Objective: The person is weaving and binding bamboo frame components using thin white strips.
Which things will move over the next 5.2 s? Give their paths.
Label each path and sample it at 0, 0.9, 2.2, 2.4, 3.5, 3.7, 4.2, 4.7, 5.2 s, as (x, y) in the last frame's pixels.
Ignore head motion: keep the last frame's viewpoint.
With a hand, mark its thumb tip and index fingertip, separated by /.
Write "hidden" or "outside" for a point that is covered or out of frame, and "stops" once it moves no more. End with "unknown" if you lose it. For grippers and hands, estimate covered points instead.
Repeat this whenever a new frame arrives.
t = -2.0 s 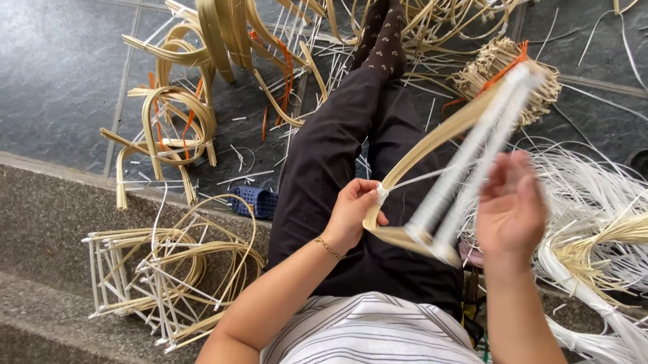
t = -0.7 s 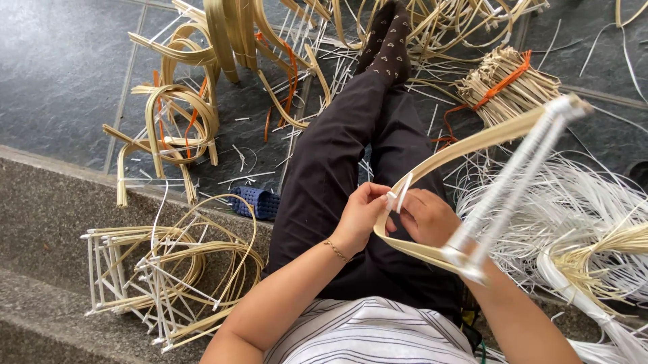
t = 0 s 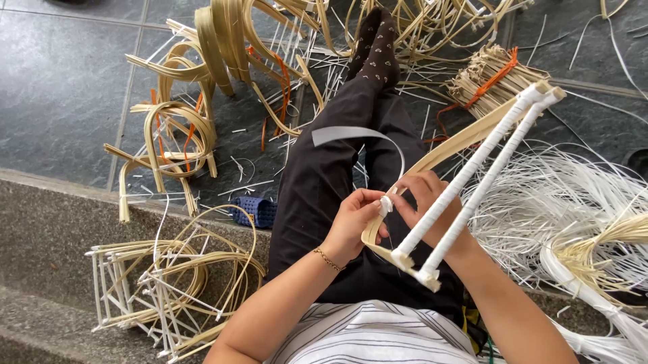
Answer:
U-shaped bamboo frame with white crossbars: (456, 182) (475, 203) (445, 178) (451, 179) (335, 158) (339, 173) (297, 165) (262, 156) (307, 159)
short white binding strip: (370, 133) (402, 161) (391, 197) (392, 197) (417, 209) (424, 215) (413, 209) (406, 182) (381, 179)
yellow cloth face mask: hidden hidden hidden hidden (470, 331) (470, 331) (470, 331) (466, 333) (541, 312)
left hand: (380, 201)/(385, 198) (371, 195)/(375, 191) (382, 197)/(387, 194) (383, 196)/(389, 194) (385, 205)/(389, 204) (389, 216)/(397, 213) (368, 197)/(382, 203) (353, 173)/(369, 176) (344, 172)/(365, 170)
right hand: (392, 193)/(403, 178) (406, 182)/(405, 173) (397, 195)/(396, 188) (397, 191)/(399, 189) (448, 222)/(474, 236) (460, 225)/(484, 244) (465, 358)/(479, 321) (476, 347)/(485, 331) (511, 344)/(540, 333)

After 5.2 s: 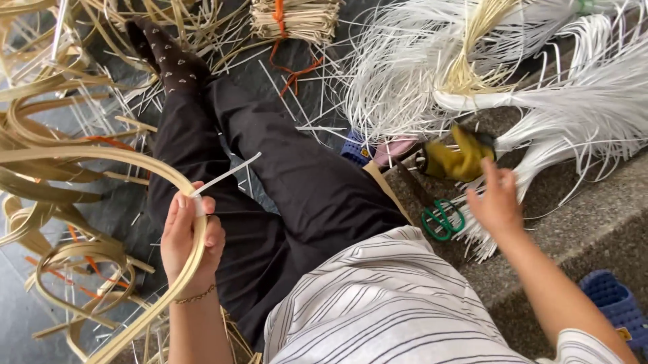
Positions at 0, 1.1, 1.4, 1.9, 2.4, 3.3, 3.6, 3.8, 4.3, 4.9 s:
U-shaped bamboo frame with white crossbars: (122, 227) (112, 192) (147, 160) (215, 123) (201, 172) (200, 170) (196, 158) (198, 162) (211, 172) (239, 171)
short white binding strip: (228, 174) (259, 158) (235, 120) hidden hidden hidden hidden hidden hidden hidden
green-handled scissors: (430, 207) (300, 203) (374, 187) (424, 213) stops
tied bundle of white strips: (557, 106) (557, 106) (557, 106) (557, 106) (557, 106) (596, 109) (566, 161) (547, 194) (476, 200) (434, 149)
left hand: (179, 202)/(195, 185) (212, 190)/(226, 178) (202, 198)/(207, 182) (198, 203)/(208, 205) (167, 222)/(151, 200) (156, 210)/(146, 193) (151, 201)/(141, 181) (151, 204)/(140, 186) (160, 201)/(148, 187) (226, 201)/(227, 181)
right hand: (464, 194)/(476, 167) (320, 213)/(315, 180) (374, 200)/(383, 172) (440, 194)/(439, 192) (416, 126)/(418, 127) (597, 140)/(589, 116) unknown

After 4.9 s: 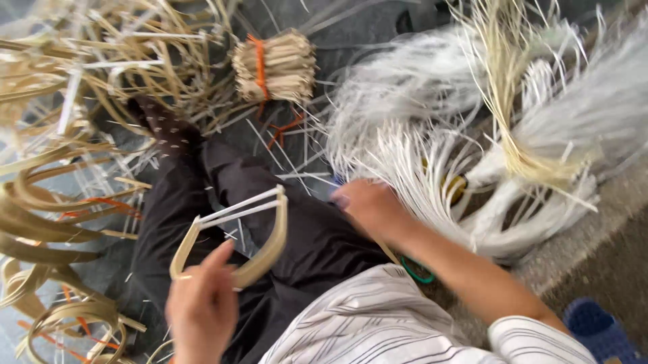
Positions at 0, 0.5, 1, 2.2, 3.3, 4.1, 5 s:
U-shaped bamboo frame with white crossbars: (235, 238) (216, 243) (229, 247) (220, 258) (238, 256) (231, 247) (229, 258)
long white binding strip: (314, 178) (218, 218) (272, 144) (272, 270) (214, 194) (213, 224) (216, 189)
left hand: (223, 267)/(224, 248) (140, 269)/(157, 274) (177, 257)/(194, 252) (209, 276)/(201, 259) (222, 278)/(217, 266) (219, 266)/(217, 253) (215, 279)/(206, 265)
right hand: (354, 207)/(346, 204) (373, 145)/(366, 134) unknown

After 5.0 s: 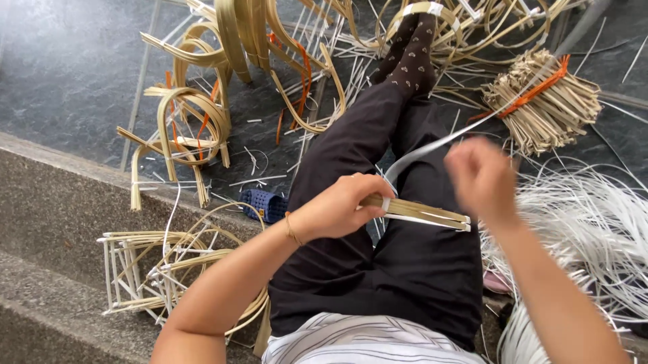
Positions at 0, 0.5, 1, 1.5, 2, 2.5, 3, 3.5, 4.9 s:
U-shaped bamboo frame with white crossbars: (413, 212) (406, 206) (427, 213) (416, 206) (408, 209) (451, 184) (327, 132) (413, 165) (434, 165)
long white binding strip: (440, 144) (426, 246) (410, 181) (391, 229) (378, 198) (353, 141) (513, 180) (492, 165) (491, 188)
left hand: (383, 213)/(390, 198) (385, 210)/(389, 196) (387, 220)/(400, 201) (385, 207)/(389, 192) (384, 218)/(397, 193) (345, 155)/(352, 148) (333, 178)/(343, 181) (377, 200)/(388, 208) (385, 202)/(395, 210)
right hand: (447, 157)/(452, 161) (390, 228)/(396, 222) (416, 154)/(414, 159) (396, 230)/(390, 231) (394, 182)/(392, 185) (470, 147)/(463, 137) (617, 185)/(603, 187) (430, 174)/(431, 164) (399, 207)/(401, 190)

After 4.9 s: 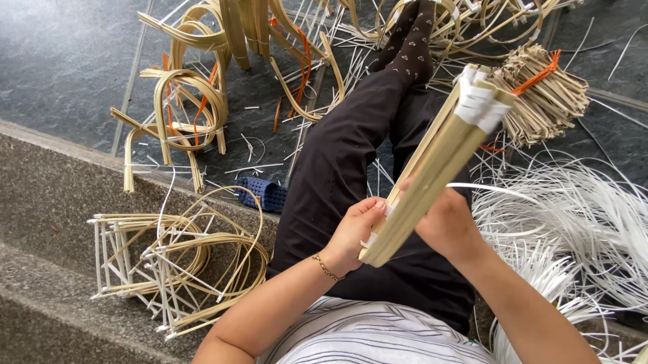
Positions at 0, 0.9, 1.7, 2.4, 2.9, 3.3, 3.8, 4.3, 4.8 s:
U-shaped bamboo frame with white crossbars: (430, 167) (360, 97) (330, 102) (372, 130) (325, 119) (329, 119) (347, 127) (325, 133) (334, 168)
long white binding strip: (486, 188) (428, 259) (437, 209) (442, 242) (422, 249) (438, 253) (437, 263) (443, 252) (427, 229)
green-handled scissors: hidden hidden (490, 315) (497, 310) (457, 274) (453, 280) (458, 276) (498, 356) hidden
left hand: (383, 203)/(392, 211) (365, 166)/(372, 170) (365, 152)/(373, 153) (398, 180)/(414, 183) (384, 176)/(404, 178) (386, 174)/(407, 176) (402, 192)/(416, 184) (407, 195)/(406, 176) (422, 200)/(414, 187)
right hand: (398, 206)/(400, 190) (418, 233)/(416, 216) (480, 331)/(494, 313) (496, 313)/(485, 285) (485, 292)/(438, 280) (477, 294)/(438, 285) (489, 287)/(439, 286) (487, 349)/(514, 335) (445, 248)/(443, 230)

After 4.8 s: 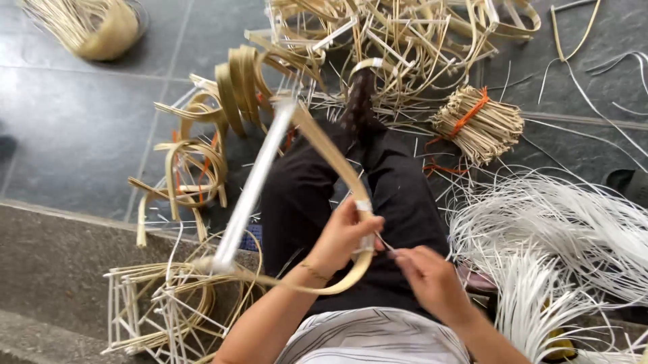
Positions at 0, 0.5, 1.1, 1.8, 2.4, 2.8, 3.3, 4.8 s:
U-shaped bamboo frame with white crossbars: (299, 202) (253, 215) (364, 211) (325, 228) (336, 232) (329, 229) (330, 226) (348, 235)
long white binding strip: (387, 246) (415, 250) (606, 161) (357, 158) (398, 220) (341, 291) (376, 169) (385, 235)
left hand: (376, 220)/(370, 209) (314, 226)/(307, 218) (330, 218)/(328, 211) (297, 238)/(291, 233) (321, 222)/(323, 230) (318, 231)/(323, 224) (319, 231)/(325, 215) (322, 246)/(329, 230)
right hand: (406, 261)/(403, 245) (551, 257)/(537, 266) (558, 187)/(557, 185) (356, 201)/(349, 201) (343, 246)/(350, 236) (331, 238)/(327, 237) (332, 213)/(335, 210) (330, 196)/(330, 212)

